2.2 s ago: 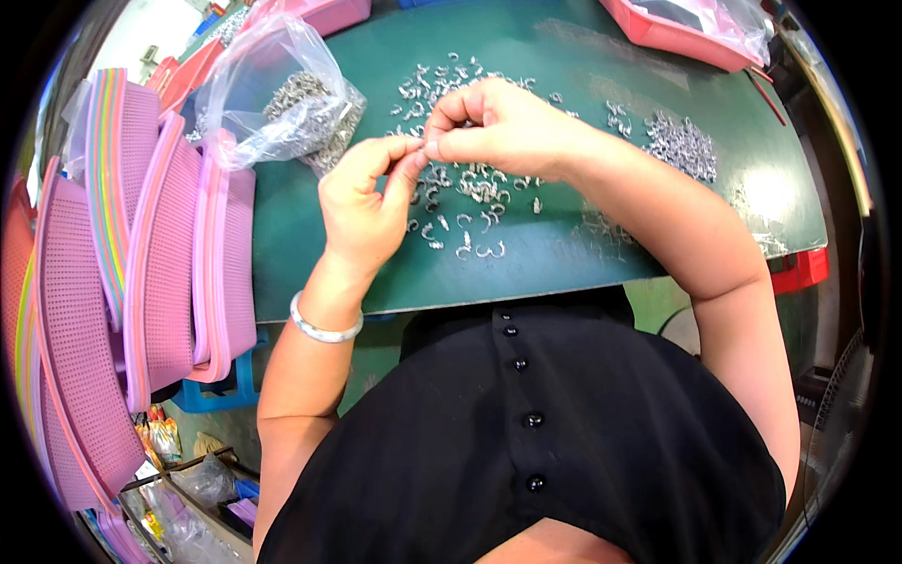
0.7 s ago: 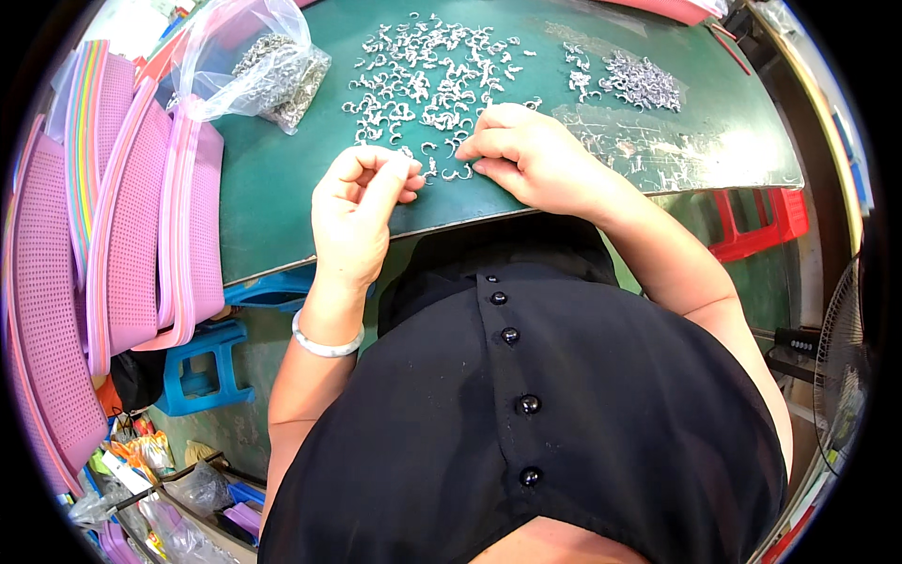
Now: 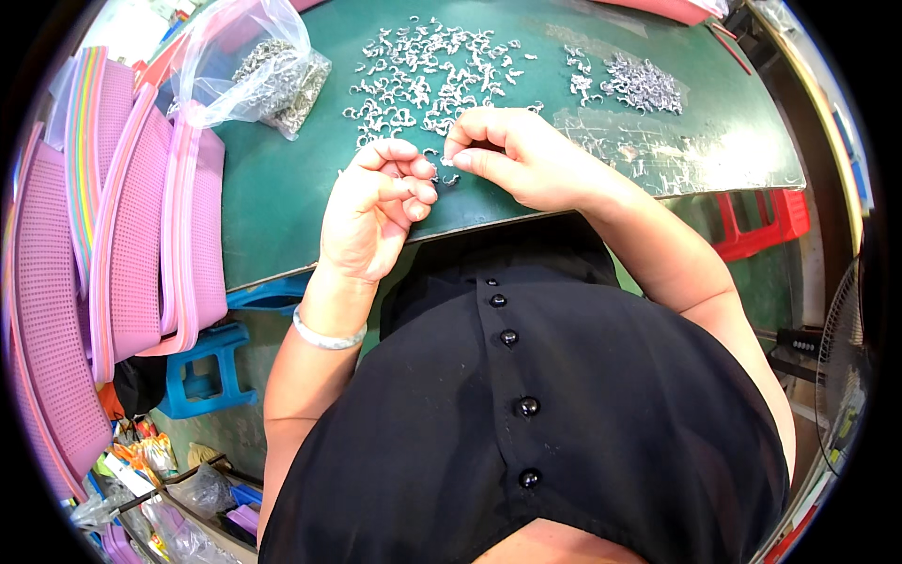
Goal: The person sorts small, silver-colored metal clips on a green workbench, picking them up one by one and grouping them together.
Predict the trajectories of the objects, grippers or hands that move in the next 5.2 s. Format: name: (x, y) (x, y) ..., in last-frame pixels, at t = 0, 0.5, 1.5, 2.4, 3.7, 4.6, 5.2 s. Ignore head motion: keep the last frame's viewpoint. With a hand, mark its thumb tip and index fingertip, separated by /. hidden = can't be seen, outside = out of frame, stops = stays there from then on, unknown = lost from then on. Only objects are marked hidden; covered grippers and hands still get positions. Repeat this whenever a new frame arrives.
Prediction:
small silver metal clip: (448, 161) (430, 150) (437, 173) hidden hidden hidden hidden
small silver metal clip: hidden hidden hidden (437, 175) (425, 151) (434, 140) (440, 136)
handful of silver metal clips: hidden hidden hidden (376, 203) (401, 184) hidden hidden
left hand: (405, 167)/(406, 149) (415, 145)/(415, 145) (440, 178)/(433, 164) (380, 166)/(379, 160) (406, 141)/(413, 154) (423, 142)/(426, 142) (432, 138)/(435, 140)
right hand: (457, 160)/(457, 159) (441, 150)/(431, 158) (455, 166)/(456, 164) (448, 169)/(449, 169) (441, 156)/(438, 150) (445, 145)/(440, 158) (448, 137)/(455, 156)

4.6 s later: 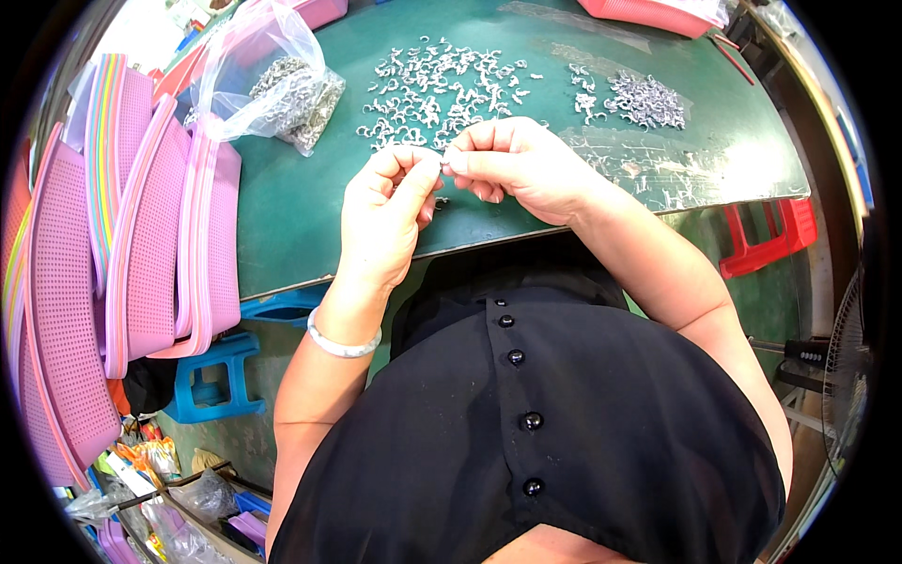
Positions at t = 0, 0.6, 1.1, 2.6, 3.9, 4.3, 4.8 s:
small silver metal clip: (443, 159) (449, 155) (552, 90) hidden hidden hidden hidden
handful of silver metal clips: hidden hidden (373, 185) (398, 209) hidden hidden hidden
left hand: (432, 161)/(435, 161) (441, 158)/(444, 159) (414, 169)/(417, 159) (400, 179)/(396, 174) (406, 141)/(402, 148) (388, 65)/(386, 75) (347, 85)/(348, 94)
right hand: (452, 164)/(449, 176) (456, 156)/(463, 175) (559, 97)/(561, 96) (489, 175)/(473, 169) (507, 65)/(496, 56) (627, 4)/outside (630, 15)/outside

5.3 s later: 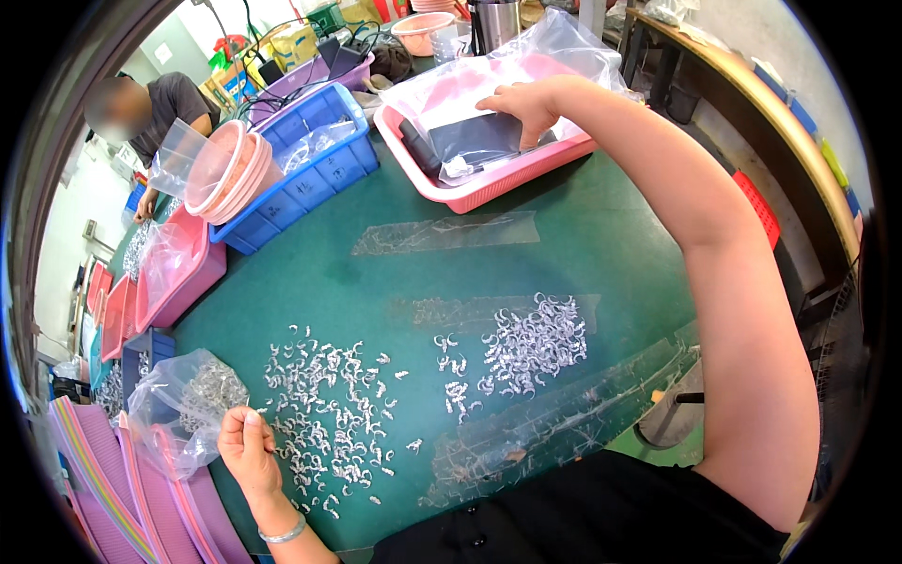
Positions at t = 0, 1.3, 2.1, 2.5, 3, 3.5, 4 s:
small silver metal clip: hidden hidden (319, 419) (332, 417) (341, 418) hidden hidden
small silver metal clip: hidden hidden hidden hidden hidden (395, 435) (366, 431)
handful of silver metal clips: hidden hidden hidden hidden hidden (320, 437) (336, 448)
left hand: (249, 411)/(253, 418) (259, 407)/(264, 410) (304, 426)/(311, 424) (319, 417)/(325, 421) (332, 416)/(336, 421) (311, 416)/(315, 415) (338, 423)/(349, 420)
right hand: (531, 150)/(480, 110) (522, 130)/(489, 93) (330, 425)/(329, 416) (338, 425)/(335, 416) (344, 423)/(349, 418) (399, 430)/(394, 424) (380, 431)/(374, 422)

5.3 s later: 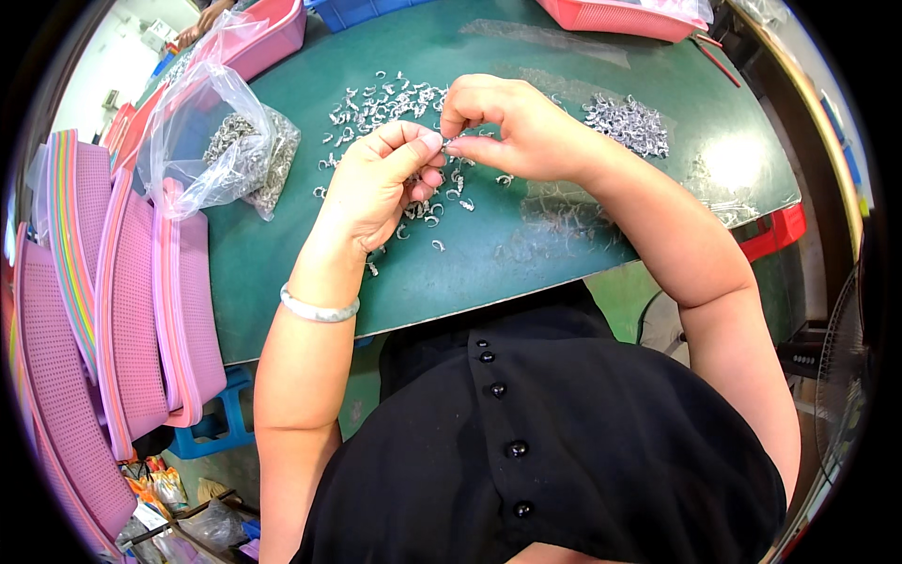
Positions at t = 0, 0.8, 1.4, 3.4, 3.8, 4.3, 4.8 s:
small silver metal clip: hidden (476, 178) hidden (449, 137) hidden hidden hidden
small silver metal clip: (505, 179) (505, 179) (505, 179) (505, 179) (505, 179) (479, 164) (462, 148)
handful of silver metal clips: hidden (395, 164) hidden (425, 176) stops
left hand: (430, 138)/(434, 143) (407, 128)/(421, 129) (453, 152)/(452, 164) (441, 140)/(447, 150) (436, 138)/(438, 149) (440, 152)/(444, 146) (450, 150)/(453, 155)
right hand: (459, 148)/(457, 134) (483, 168)/(479, 166) (462, 159)/(464, 149) (466, 139)/(463, 130) (507, 172)/(503, 157) (491, 166)/(488, 157) (472, 156)/(462, 140)

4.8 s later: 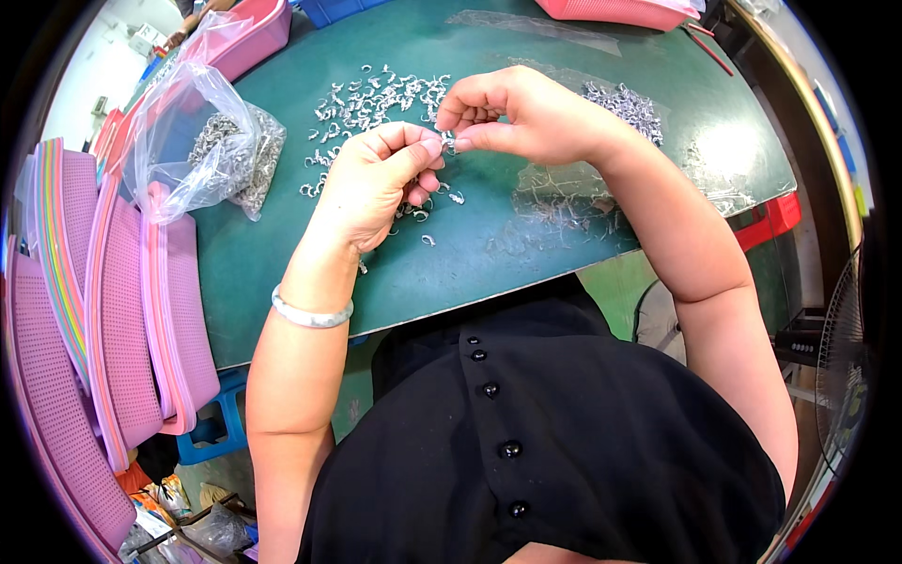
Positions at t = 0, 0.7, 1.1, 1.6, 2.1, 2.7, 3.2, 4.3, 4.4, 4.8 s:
small silver metal clip: hidden hidden hidden (458, 147) (438, 135) hidden hidden hidden hidden hidden
small silver metal clip: hidden hidden hidden hidden hidden (448, 139) (426, 135) hidden hidden hidden
small silver metal clip: hidden hidden hidden hidden hidden hidden hidden (451, 142) (449, 145) (432, 133)
handful of silver metal clips: (407, 169) (409, 162) (413, 171) (399, 155) (414, 176) (405, 166) (408, 166) (387, 145) (386, 143) (406, 170)
left hand: (436, 142)/(440, 147) (409, 135)/(416, 132) (423, 134)/(429, 136) (393, 124)/(406, 122) (432, 139)/(436, 141) (407, 129)/(416, 142) (409, 129)/(419, 143) (375, 116)/(384, 120) (369, 118)/(375, 118) (418, 128)/(425, 135)
right hand: (460, 148)/(448, 132) (450, 131)/(433, 116) (444, 126)/(430, 117) (469, 144)/(467, 136) (447, 140)/(450, 136) (457, 131)/(449, 124) (443, 138)/(440, 127) (462, 134)/(455, 126) (463, 139)/(457, 131) (446, 129)/(442, 124)

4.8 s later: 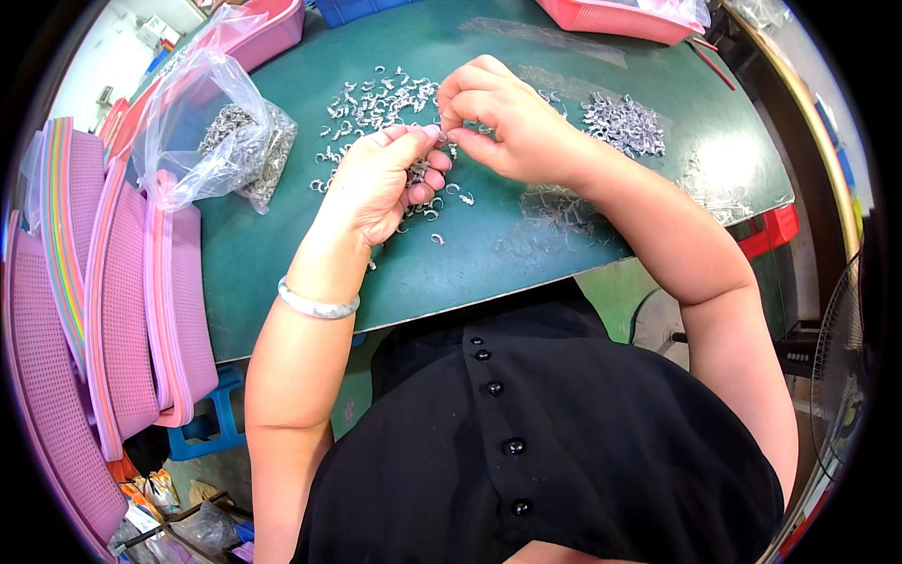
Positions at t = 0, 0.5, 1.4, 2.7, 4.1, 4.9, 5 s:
small silver metal clip: hidden (457, 156) (448, 139) hidden hidden hidden hidden
handful of silver metal clips: (417, 171) (415, 172) (414, 174) (409, 159) (200, 138) (219, 138) (219, 138)
left hand: (430, 130)/(437, 137) (430, 133)/(436, 133) (437, 135)/(435, 142) (403, 131)/(403, 132) (159, 133)/(177, 118) (156, 124)/(176, 104) (163, 121)/(179, 101)
right hand: (459, 132)/(455, 127) (465, 149)/(456, 144) (460, 137)/(463, 132) (494, 133)/(494, 131) (491, 181)/(488, 166) (488, 172)/(480, 156) (488, 171)/(477, 153)

